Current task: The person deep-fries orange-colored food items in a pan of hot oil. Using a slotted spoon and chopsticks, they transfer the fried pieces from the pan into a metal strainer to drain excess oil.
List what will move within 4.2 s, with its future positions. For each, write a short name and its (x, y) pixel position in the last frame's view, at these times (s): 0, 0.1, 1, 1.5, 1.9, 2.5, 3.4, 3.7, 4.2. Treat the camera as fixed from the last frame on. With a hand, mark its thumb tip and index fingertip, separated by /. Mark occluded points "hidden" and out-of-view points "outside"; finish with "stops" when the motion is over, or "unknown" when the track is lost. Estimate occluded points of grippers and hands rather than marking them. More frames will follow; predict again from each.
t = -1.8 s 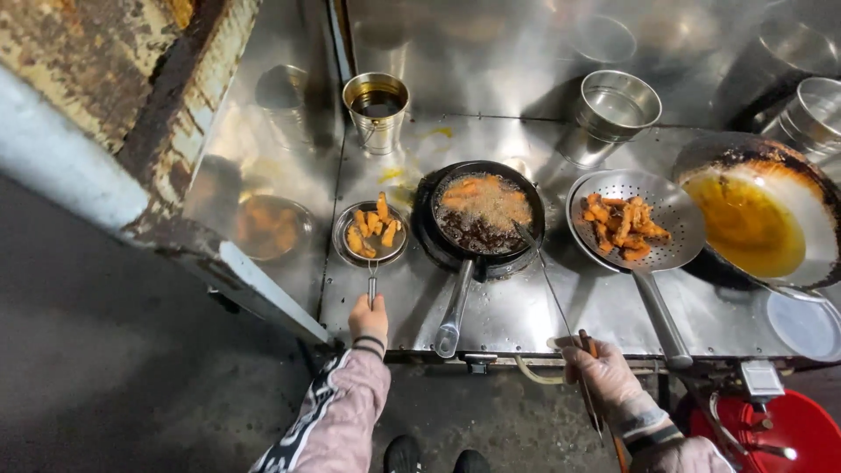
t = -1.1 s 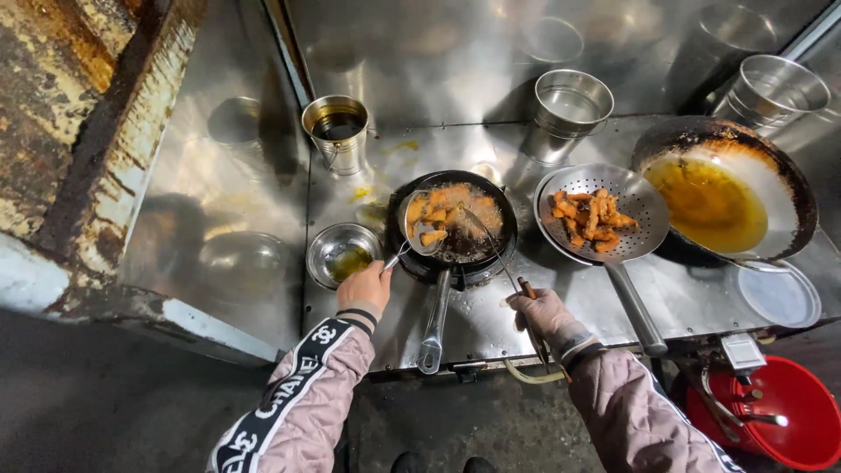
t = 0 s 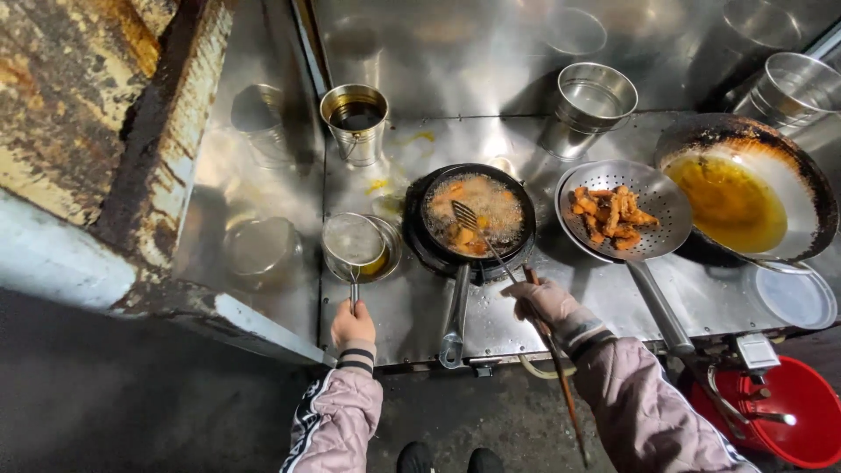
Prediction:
slotted metal spatula with wooden handle: (498, 259) (486, 251) (481, 244) (494, 227) (490, 208) (444, 258) (408, 248) stops
pair of long wooden chopsticks: (557, 365) (550, 357) (527, 312) (521, 294) (526, 319) (581, 218) (550, 230) (542, 237) (537, 225)
batch of small orange fried pieces: (467, 238) (467, 238) (450, 229) (457, 229) stops
left hand: (359, 303)/(355, 304) (358, 306)/(355, 306) (379, 327)/(355, 314) (511, 331)/(508, 329) (504, 312)/(502, 312) (432, 322)/(437, 338) (396, 318)/(383, 324) (389, 319)/(376, 324) (389, 317)/(378, 323)
right hand: (503, 293)/(507, 308) (494, 288)/(497, 301) (479, 277)/(484, 294) (482, 252)/(484, 259) (467, 251)/(472, 249) (594, 210)/(591, 212) (555, 228)/(556, 219) (563, 232)/(563, 227) (554, 225)/(555, 224)

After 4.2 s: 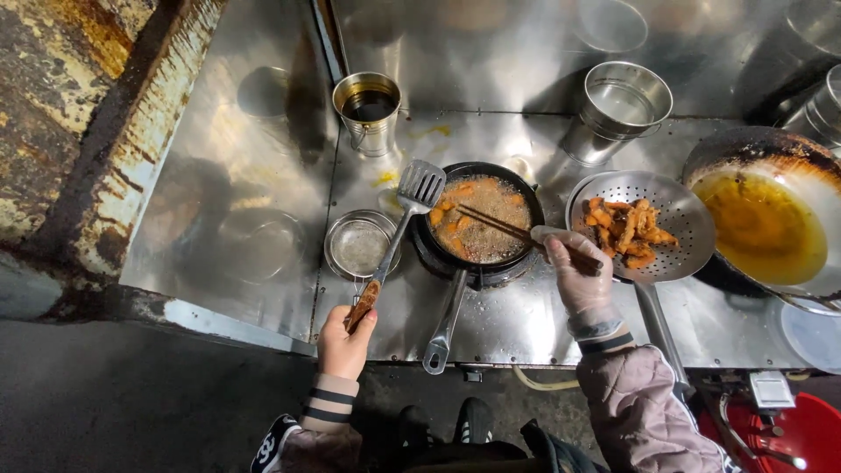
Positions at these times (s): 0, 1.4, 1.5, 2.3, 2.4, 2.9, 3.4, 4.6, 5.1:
slotted metal spatula with wooden handle: (393, 247) (414, 252) (412, 253) (410, 260) (415, 258) (420, 237) (443, 223) (438, 221) (438, 217)
pair of long wooden chopsticks: (528, 236) (560, 272) (545, 260) (515, 229) (531, 223) (574, 229) (595, 234) (582, 218) (584, 215)
batch of small orange fried pieces: (453, 226) (472, 236) stops
clump of long orange fried strips: (476, 193) (476, 193) (476, 193) (469, 183) (471, 183) (482, 184) (491, 188) (493, 179) (492, 173)
left hand: (371, 314)/(360, 318) (385, 305)/(377, 313) (383, 304)/(374, 311) (385, 308)/(371, 320) (389, 305)/(376, 315) (401, 277)/(385, 284) (419, 253)/(404, 256) (413, 252)/(405, 255) (409, 249)/(403, 253)
right hand: (546, 239)/(548, 238) (564, 288)/(562, 272) (553, 276)/(549, 261) (523, 255)/(519, 247) (553, 238)/(543, 233) (616, 234)/(610, 241) (648, 243)/(638, 252) (638, 225)/(627, 237) (644, 222)/(638, 232)

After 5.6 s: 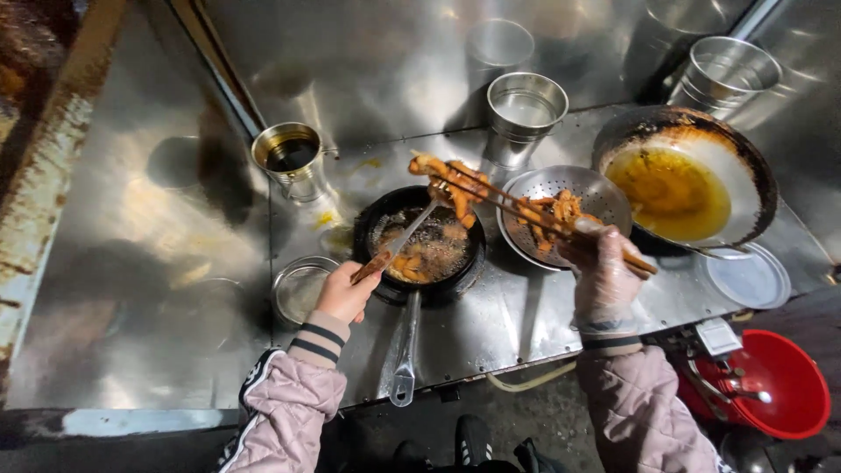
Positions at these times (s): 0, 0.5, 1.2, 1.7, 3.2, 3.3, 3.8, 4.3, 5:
slotted metal spatula with wooden handle: (406, 235) (499, 232) (367, 250) (350, 282) (340, 272) (339, 273) (342, 270) (344, 272) (341, 277)
pair of long wooden chopsticks: (545, 219) (662, 239) (546, 233) (530, 241) (487, 265) (493, 278) (464, 277) (474, 282) (488, 272)
clump of long orange fried strips: (453, 184) (569, 207) (536, 207) stops
left hand: (377, 274)/(371, 278) (471, 267)/(463, 270) (347, 303)/(334, 308) (332, 333)/(316, 338) stops
right hand: (606, 225)/(604, 238) (708, 245)/(691, 246) (547, 226)/(556, 228) (563, 228)/(568, 240) (499, 267)/(502, 262) (478, 276)/(483, 271) (468, 278)/(473, 279) (477, 283)/(483, 280) (491, 254)/(499, 255)

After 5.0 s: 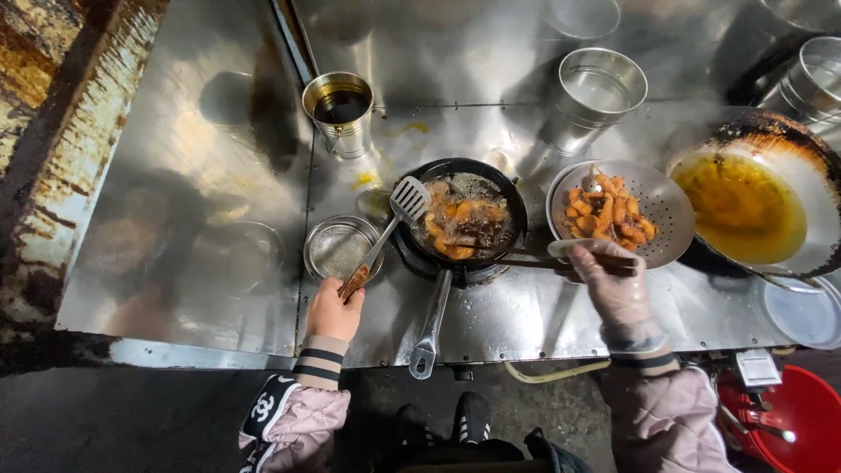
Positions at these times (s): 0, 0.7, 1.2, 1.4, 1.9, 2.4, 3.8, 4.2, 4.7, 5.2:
slotted metal spatula with wooden handle: (382, 239) (384, 243) (381, 246) (381, 247) (384, 247) (379, 247) (385, 244) (385, 244) (390, 241) (398, 247)
pair of long wooden chopsticks: (545, 260) (547, 215) (558, 235) (571, 239) (581, 245) (549, 259) (547, 237) (551, 263) (558, 246) (545, 232)
left hand: (362, 291)/(346, 292) (363, 293)/(349, 293) (361, 297)/(349, 299) (361, 299)/(349, 300) (363, 298)/(351, 299) (358, 299)/(346, 300) (366, 298)/(352, 299) (366, 298)/(351, 297) (369, 299)/(353, 296) (374, 304)/(360, 301)
right hand: (554, 241)/(561, 244) (565, 206)/(567, 207) (583, 224)/(588, 228) (604, 227)/(609, 233) (621, 240)/(624, 247) (576, 240)/(577, 244) (572, 234)/(573, 233) (577, 247)/(576, 249) (584, 237)/(582, 239) (562, 239)/(564, 234)

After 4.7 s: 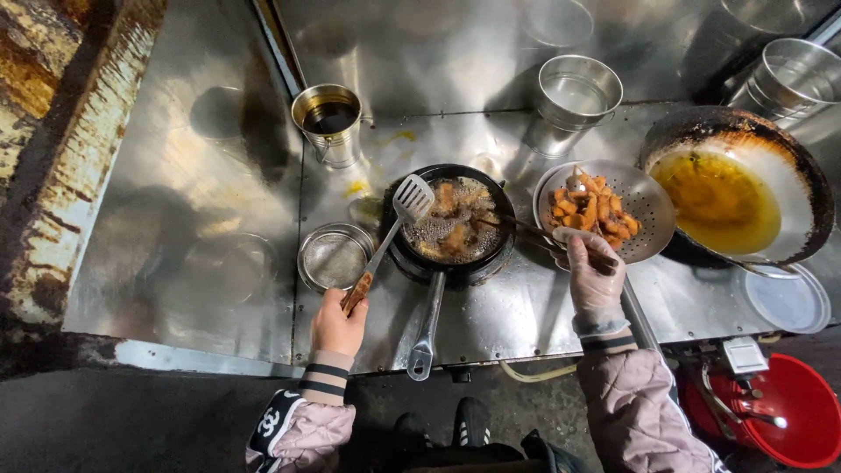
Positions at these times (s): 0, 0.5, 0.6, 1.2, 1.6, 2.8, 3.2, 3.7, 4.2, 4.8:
slotted metal spatula with wooden handle: (384, 244) (392, 251) (394, 251) (384, 254) (418, 253) (555, 248) (543, 254) (545, 250) (562, 234) (554, 231)
pair of long wooden chopsticks: (547, 240) (533, 228) (530, 225) (552, 238) (707, 291) (761, 239) (730, 234) (719, 244) (754, 233) (773, 228)
clump of long orange fried strips: (590, 197) (590, 197) (590, 197) (590, 197) (590, 197) (682, 192) (635, 193) (625, 190) (662, 187) (677, 189)
left hand: (365, 302)/(349, 301) (370, 307)/(356, 305) (371, 307)/(358, 305) (362, 308)/(348, 307) (385, 307)/(372, 304) (533, 303)/(518, 306) (521, 308)/(506, 308) (519, 303)/(503, 300) (536, 280)/(520, 279) (531, 278)/(515, 277)
right hand: (571, 231)/(569, 233) (550, 234)/(551, 230) (550, 229)/(551, 227) (582, 236)/(582, 235) (761, 311)/(749, 310) (815, 264)/(795, 258) (805, 248)/(777, 254) (806, 272)/(776, 270) (807, 244)/(800, 250) (795, 237)/(793, 232)

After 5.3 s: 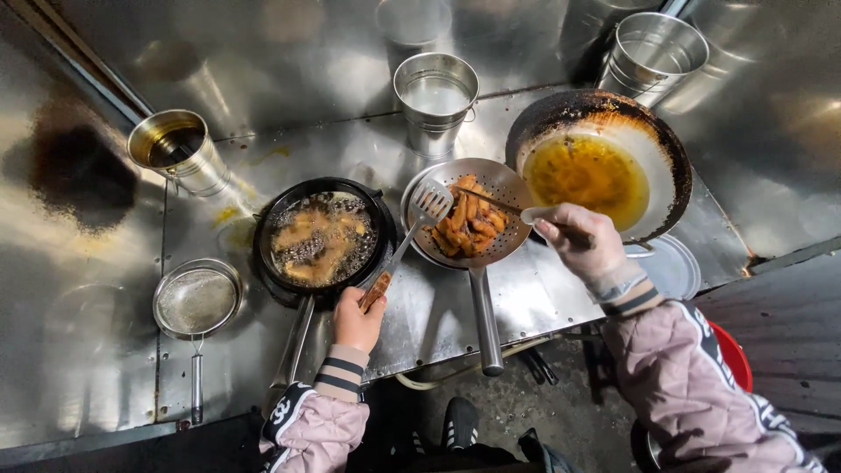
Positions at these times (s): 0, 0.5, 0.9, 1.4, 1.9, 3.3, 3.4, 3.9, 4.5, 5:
slotted metal spatula with wooden handle: (403, 244) (401, 250) (399, 252) (395, 255) (387, 255) (388, 265) (390, 264) (397, 262) (436, 243) (444, 239)
pair of long wooden chopsticks: (523, 213) (537, 204) (511, 219) (516, 213) (539, 267) (570, 274) (565, 278) (560, 277) (607, 265) (602, 264)
clump of long orange fried strips: (467, 201) (460, 200) (461, 198) (462, 187) (467, 182) stops
left hand: (382, 299)/(369, 300) (384, 303)/(369, 302) (382, 306)/(368, 306) (374, 310)/(360, 309) (365, 313)/(352, 311) (367, 317)/(355, 320) (369, 316)/(356, 318) (374, 313)/(360, 317) (405, 294)/(392, 294) (418, 283)/(404, 283)
right hand: (530, 222)/(531, 221) (562, 193)/(559, 199) (526, 240)/(533, 250) (528, 241)/(534, 250) (579, 261)/(572, 264) (604, 305)/(599, 304) (599, 308)/(589, 301) (592, 297)/(574, 293) (669, 282)/(658, 294) (646, 281)/(643, 291)

